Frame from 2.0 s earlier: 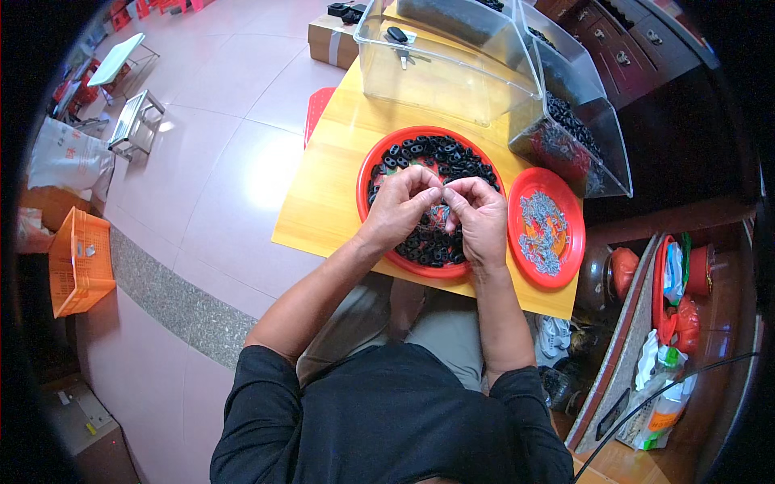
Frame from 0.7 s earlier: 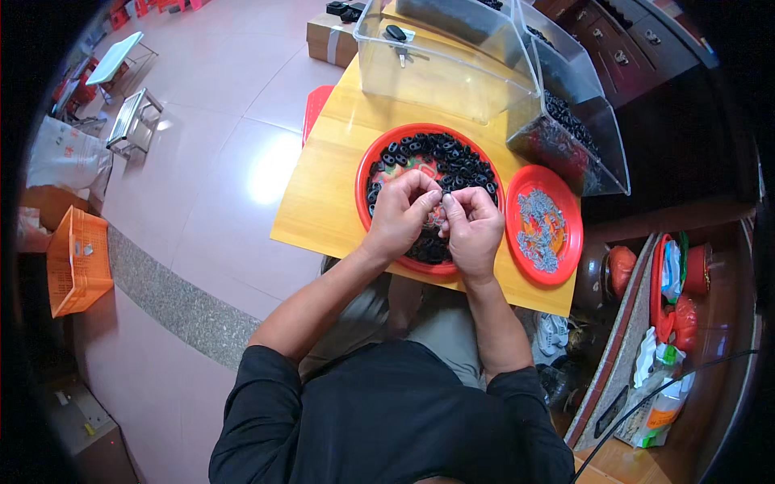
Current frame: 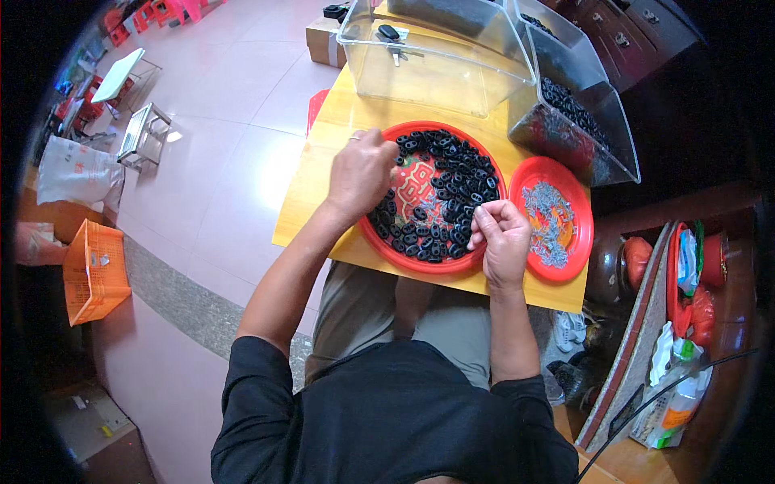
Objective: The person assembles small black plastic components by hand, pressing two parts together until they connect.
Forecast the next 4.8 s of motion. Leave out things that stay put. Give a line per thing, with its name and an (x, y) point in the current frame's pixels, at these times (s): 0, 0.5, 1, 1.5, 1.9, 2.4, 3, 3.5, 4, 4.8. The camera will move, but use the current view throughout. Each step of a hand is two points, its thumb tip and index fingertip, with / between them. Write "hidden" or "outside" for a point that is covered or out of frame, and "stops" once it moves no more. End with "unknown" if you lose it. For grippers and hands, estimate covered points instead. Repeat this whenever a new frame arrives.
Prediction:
small black plastic insert: (476, 207) (481, 205) (457, 206) (447, 210) (443, 218) hidden hidden hidden hidden hidden
black oval plastic shell: hidden (423, 166) (433, 205) (439, 211) (437, 221) (437, 249) (459, 221) hidden hidden hidden
left hand: (389, 160)/(388, 157) (421, 164)/(416, 165) (427, 207)/(430, 202) (433, 213)/(436, 215) (433, 222)/(430, 229) (432, 249)/(426, 255) (427, 241)/(424, 248) (383, 217)/(380, 219) (381, 216)/(377, 218) (398, 203)/(393, 203)
right hand: (479, 208)/(479, 211) (482, 207)/(482, 211) (458, 205)/(460, 211) (449, 211)/(454, 217) (447, 221)/(443, 214) (440, 255)/(433, 234) (465, 228)/(460, 213) (534, 157)/(531, 145) (444, 184)/(447, 183) (451, 179)/(449, 177)

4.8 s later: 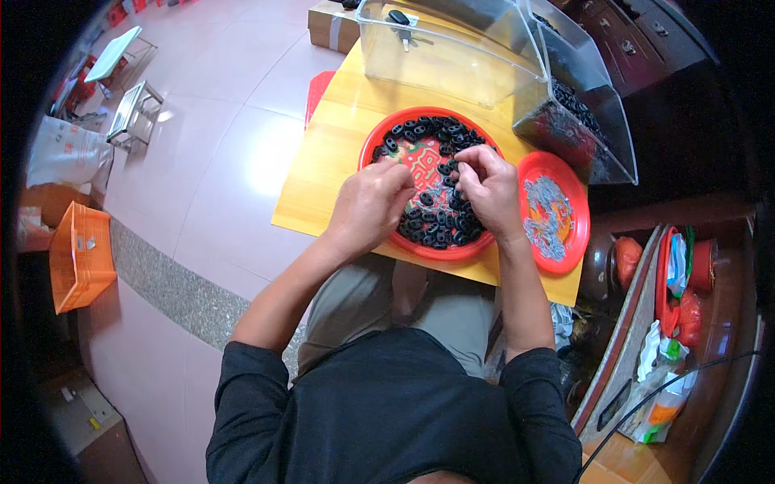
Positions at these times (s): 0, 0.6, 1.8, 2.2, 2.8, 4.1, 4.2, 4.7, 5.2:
small black plastic insert: (455, 163) (475, 199) (473, 198) (463, 198) (460, 213) (455, 220) stops
left hand: (408, 187)/(404, 187) (421, 174)/(420, 172) (415, 151)/(410, 147) (440, 195)/(443, 188) (453, 210)/(451, 215) (451, 216)/(448, 224) (450, 218)/(446, 225) (442, 210)/(448, 222) (445, 219)/(443, 228)
right hand: (461, 167)/(459, 165) (478, 202)/(476, 194) (475, 202)/(476, 193) (471, 205)/(467, 195) (464, 216)/(467, 211) (459, 221)/(458, 230) (459, 221)/(458, 230) (464, 220)/(462, 227) (458, 226)/(457, 233)

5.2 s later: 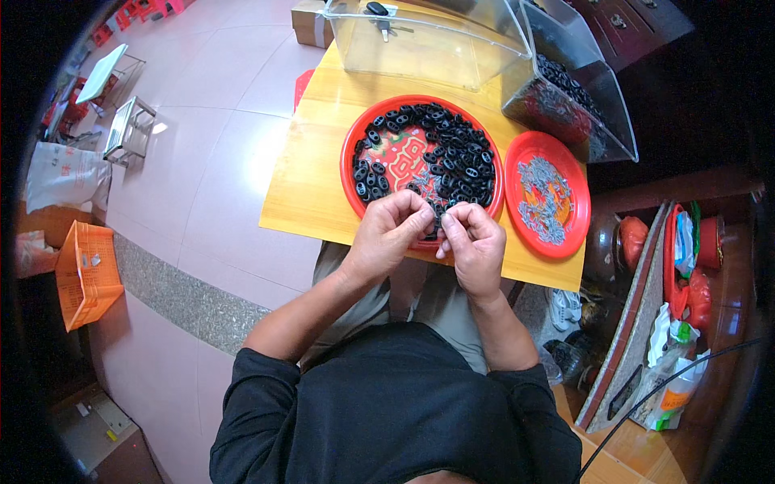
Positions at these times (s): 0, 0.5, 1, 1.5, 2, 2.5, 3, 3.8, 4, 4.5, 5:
small black plastic insert: (444, 213) (470, 213) (476, 209) (464, 205) (451, 209) (448, 213) (445, 211) (443, 207) (440, 207) hidden hidden
black oval plastic shell: hidden hidden hidden (431, 210) (427, 198) (430, 201) (429, 199) (434, 206) (433, 204) (438, 224) (439, 236)
left hand: (432, 209)/(430, 219) (384, 177)/(381, 180) (380, 165)/(374, 156) (424, 218)/(433, 204) (411, 201)/(423, 204) (416, 204)/(426, 208) (413, 204)/(423, 208) (425, 206)/(428, 208) (423, 204)/(427, 206) (431, 222)/(436, 226) (432, 237)/(438, 243)
right hand: (446, 215)/(445, 222) (474, 212)/(471, 219) (479, 209)/(477, 214) (470, 205)/(470, 205) (456, 213)/(457, 211) (453, 213)/(453, 215) (449, 212)/(451, 215) (447, 210)/(448, 213) (446, 209)/(447, 213) (438, 236)/(440, 209) (434, 249)/(441, 222)

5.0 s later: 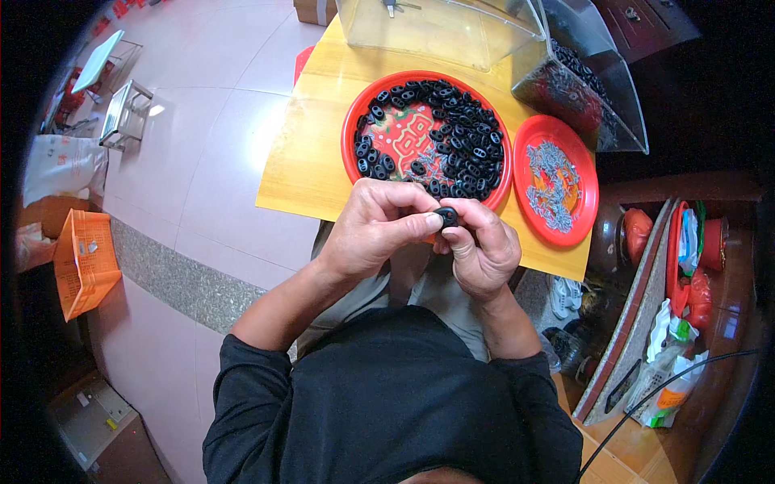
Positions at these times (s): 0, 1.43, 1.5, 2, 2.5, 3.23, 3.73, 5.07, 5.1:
small black plastic insert: hidden hidden hidden hidden (387, 132) (417, 118) (439, 109) (444, 172) (444, 172)
left hand: (439, 218)/(445, 225) (355, 191)/(359, 194) (356, 192)/(360, 195) (366, 202)/(368, 205) (366, 207)/(368, 211) (375, 200)/(376, 201) (398, 142)/(391, 138) (434, 172)/(430, 175) (433, 173)/(428, 174)
right hand: (440, 231)/(448, 203) (443, 149)/(442, 144) (433, 157)/(432, 151) (379, 131)/(375, 124) (400, 132)/(399, 125) (396, 134)/(402, 126) (440, 111)/(443, 105) (445, 177)/(453, 184) (445, 178)/(452, 184)

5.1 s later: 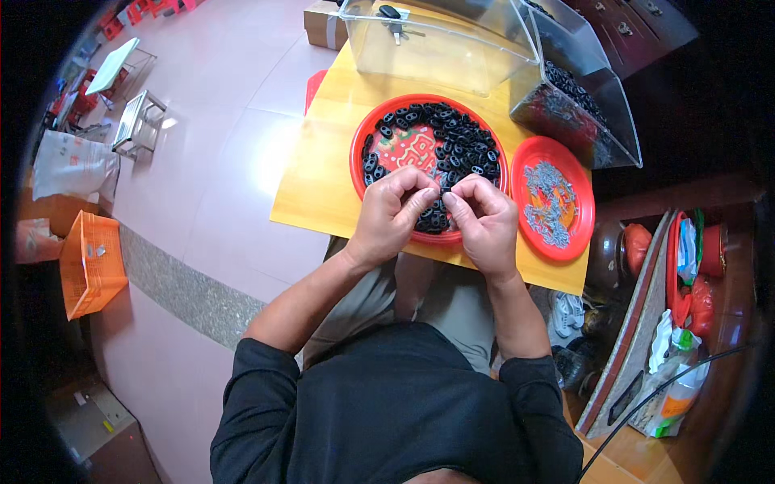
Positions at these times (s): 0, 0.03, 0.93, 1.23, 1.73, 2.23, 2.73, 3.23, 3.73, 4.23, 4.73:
small black plastic insert: (444, 191) (444, 191) (458, 195) (466, 198) (477, 190) (460, 198) (449, 203) (435, 227) (430, 233) (431, 234) hidden
black oval plastic shell: hidden hidden hidden hidden (426, 166) (433, 213) (431, 222) (419, 238) (421, 241) (426, 240) (426, 222)
left hand: (435, 191)/(432, 194) (435, 192)/(430, 193) (362, 141)/(362, 139) (390, 137)/(385, 135) (423, 161)/(425, 162) (430, 217)/(426, 215) (424, 218)/(423, 215) (414, 230)/(413, 230) (416, 234)/(412, 237) (422, 233)/(418, 235) (417, 219)/(413, 227)
right hand: (446, 196)/(453, 202) (445, 196)/(452, 202) (458, 195)/(458, 201) (466, 199)/(467, 203) (476, 193)/(476, 198) (461, 200)/(463, 203) (451, 206)/(452, 210) (441, 226)/(444, 233) (434, 231)/(439, 236) (435, 233)/(444, 241) (425, 241)/(432, 207)

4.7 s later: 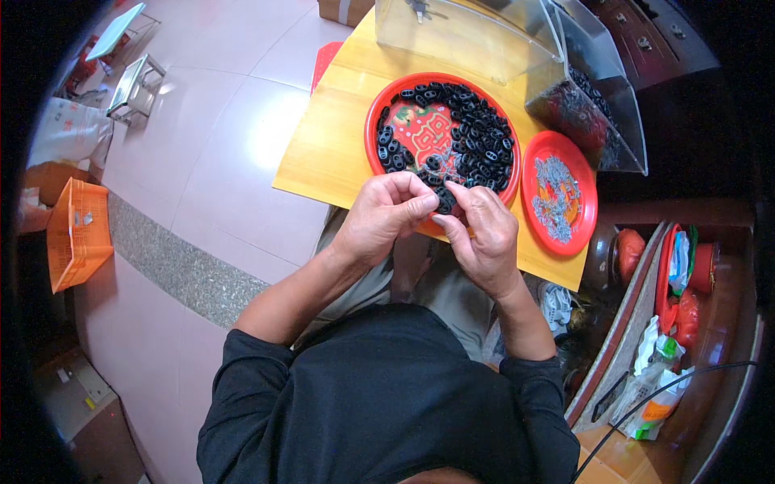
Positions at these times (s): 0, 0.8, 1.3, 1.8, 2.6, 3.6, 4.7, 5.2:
black oval plastic shell: (443, 201) (437, 206) (592, 133) hidden hidden hidden hidden hidden
small black plastic insert: hidden hidden hidden hidden hidden (411, 117) (491, 156) (499, 170)
left hand: (435, 197)/(430, 205) (429, 199)/(422, 206) (406, 192)/(407, 189) (384, 203)/(384, 207) (392, 208)/(391, 212) (393, 208)/(392, 213) (425, 134)/(421, 131) (434, 127)/(424, 124)
right hand: (439, 221)/(451, 186) (437, 220)/(440, 194) (588, 140)/(593, 128) (515, 121)/(513, 110) (447, 147)/(437, 136) (420, 111)/(417, 109) (494, 166)/(493, 156) (497, 177)/(500, 166)

